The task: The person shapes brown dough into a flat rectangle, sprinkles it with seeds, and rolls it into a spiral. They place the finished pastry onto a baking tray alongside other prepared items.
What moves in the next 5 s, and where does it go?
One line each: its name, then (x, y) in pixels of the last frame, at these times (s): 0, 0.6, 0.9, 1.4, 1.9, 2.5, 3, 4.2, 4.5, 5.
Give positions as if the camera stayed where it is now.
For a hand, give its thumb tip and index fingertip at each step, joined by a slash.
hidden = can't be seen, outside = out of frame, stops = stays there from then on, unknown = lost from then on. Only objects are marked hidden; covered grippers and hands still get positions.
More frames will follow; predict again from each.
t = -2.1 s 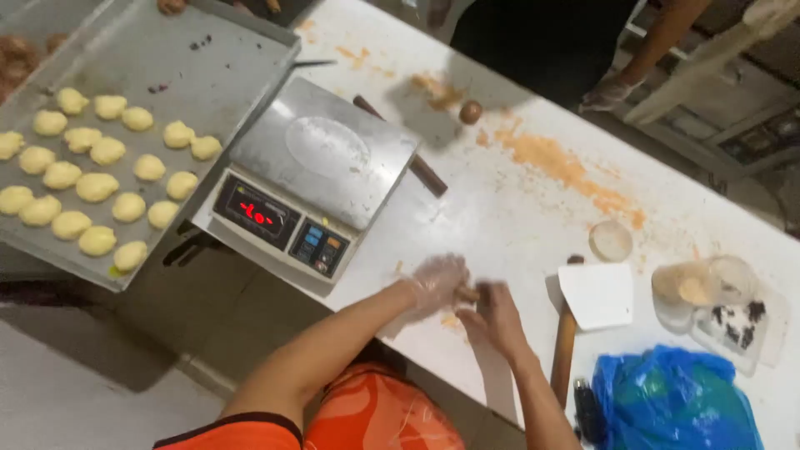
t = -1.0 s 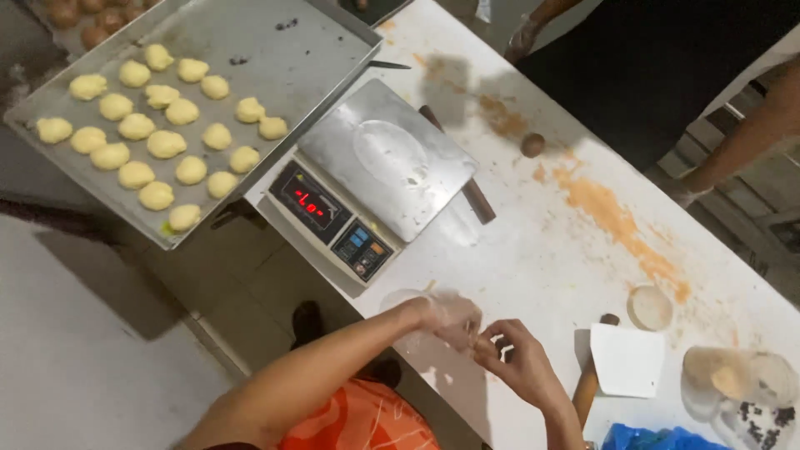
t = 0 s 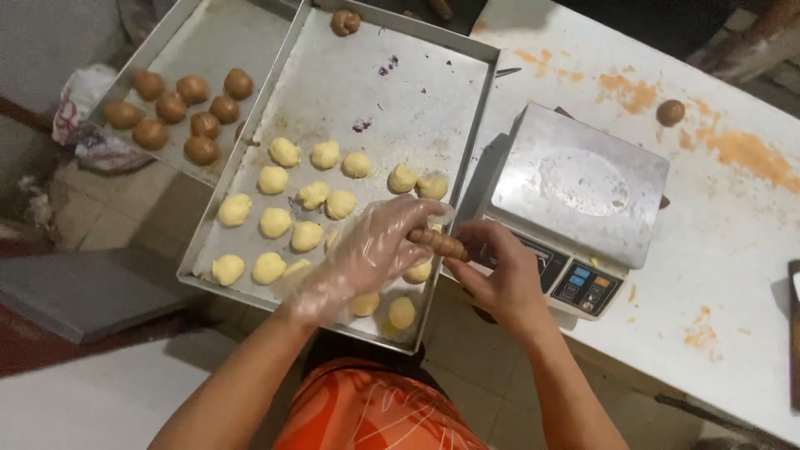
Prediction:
ridged brown spiral pastry: (439, 243) (268, 178) (211, 173) (181, 173) (252, 16) outside outside outside outside outside
left hand: (425, 255)/(442, 212) (241, 183)/(234, 191) (164, 177)/(156, 168) (136, 181)/(127, 165) (242, 12)/outside outside outside outside outside outside
right hand: (447, 261)/(460, 231) (301, 224)/(293, 225) (247, 205)/(236, 207) (211, 207)/(198, 209) (256, 38)/(290, 20) outside outside outside outside outside

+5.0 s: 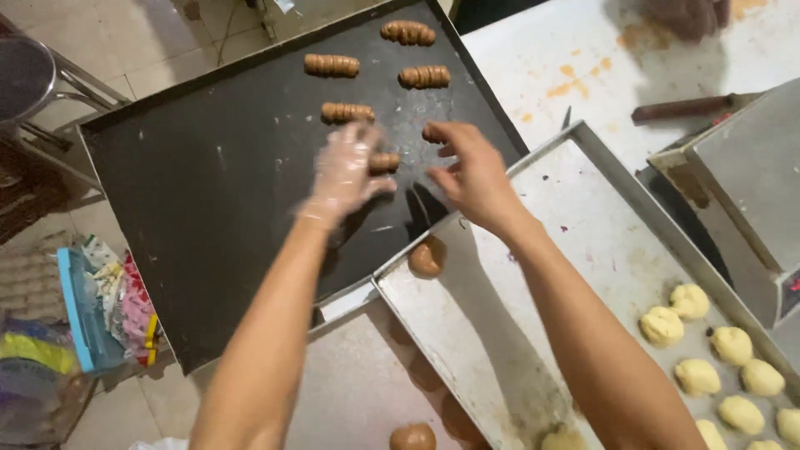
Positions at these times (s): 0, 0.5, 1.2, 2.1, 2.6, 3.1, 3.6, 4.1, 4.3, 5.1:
brown dough ball: (412, 439) (412, 439) (412, 439) (419, 437) (388, 444) (596, 428) outside outside outside outside
left hand: (394, 188)/(382, 136) (333, 184)/(322, 160) outside outside outside unknown
right hand: (429, 170)/(429, 126) (709, 365)/(696, 369) outside outside/(407, 425) outside/(382, 444) outside outside outside outside outside

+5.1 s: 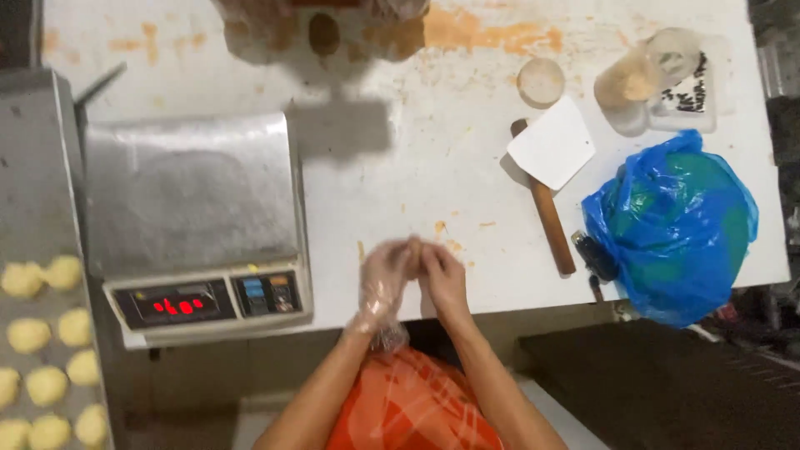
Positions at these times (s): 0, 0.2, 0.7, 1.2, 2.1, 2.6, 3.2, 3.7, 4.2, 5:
brown dough ball: (414, 254) (436, 235) (438, 229) (433, 238) stops
left hand: (415, 250)/(415, 247) (435, 232)/(433, 228) (434, 229)/(423, 223) (430, 261)/(410, 237) (432, 269)/(416, 245) (432, 270)/(416, 246) (433, 269)/(415, 246) (436, 266)/(415, 242) stops
right hand: (421, 242)/(424, 242) (452, 219)/(451, 215) (458, 221)/(465, 200) (548, 250)/(574, 230) stops

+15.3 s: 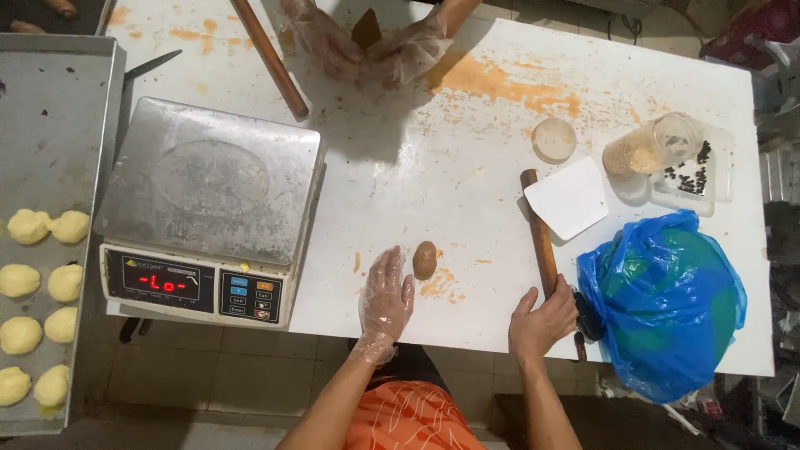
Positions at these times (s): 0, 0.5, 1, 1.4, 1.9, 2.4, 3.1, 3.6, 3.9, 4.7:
left hand: (408, 276)/(399, 250) (408, 277)/(398, 251) (409, 276)/(399, 250) (407, 278)/(399, 250) (408, 277)/(399, 250) (406, 277)/(397, 251) (405, 274)/(395, 247) (400, 114)/(379, 83) (410, 98)/(398, 67) (405, 104)/(380, 73)
right hand: (536, 292)/(561, 277) (536, 291)/(561, 277) (536, 291)/(561, 277) (535, 292)/(561, 279) (535, 292)/(561, 278) (534, 292)/(561, 280) (533, 295)/(562, 280) (528, 294)/(553, 275) (535, 292)/(563, 274) (528, 283)/(556, 261)

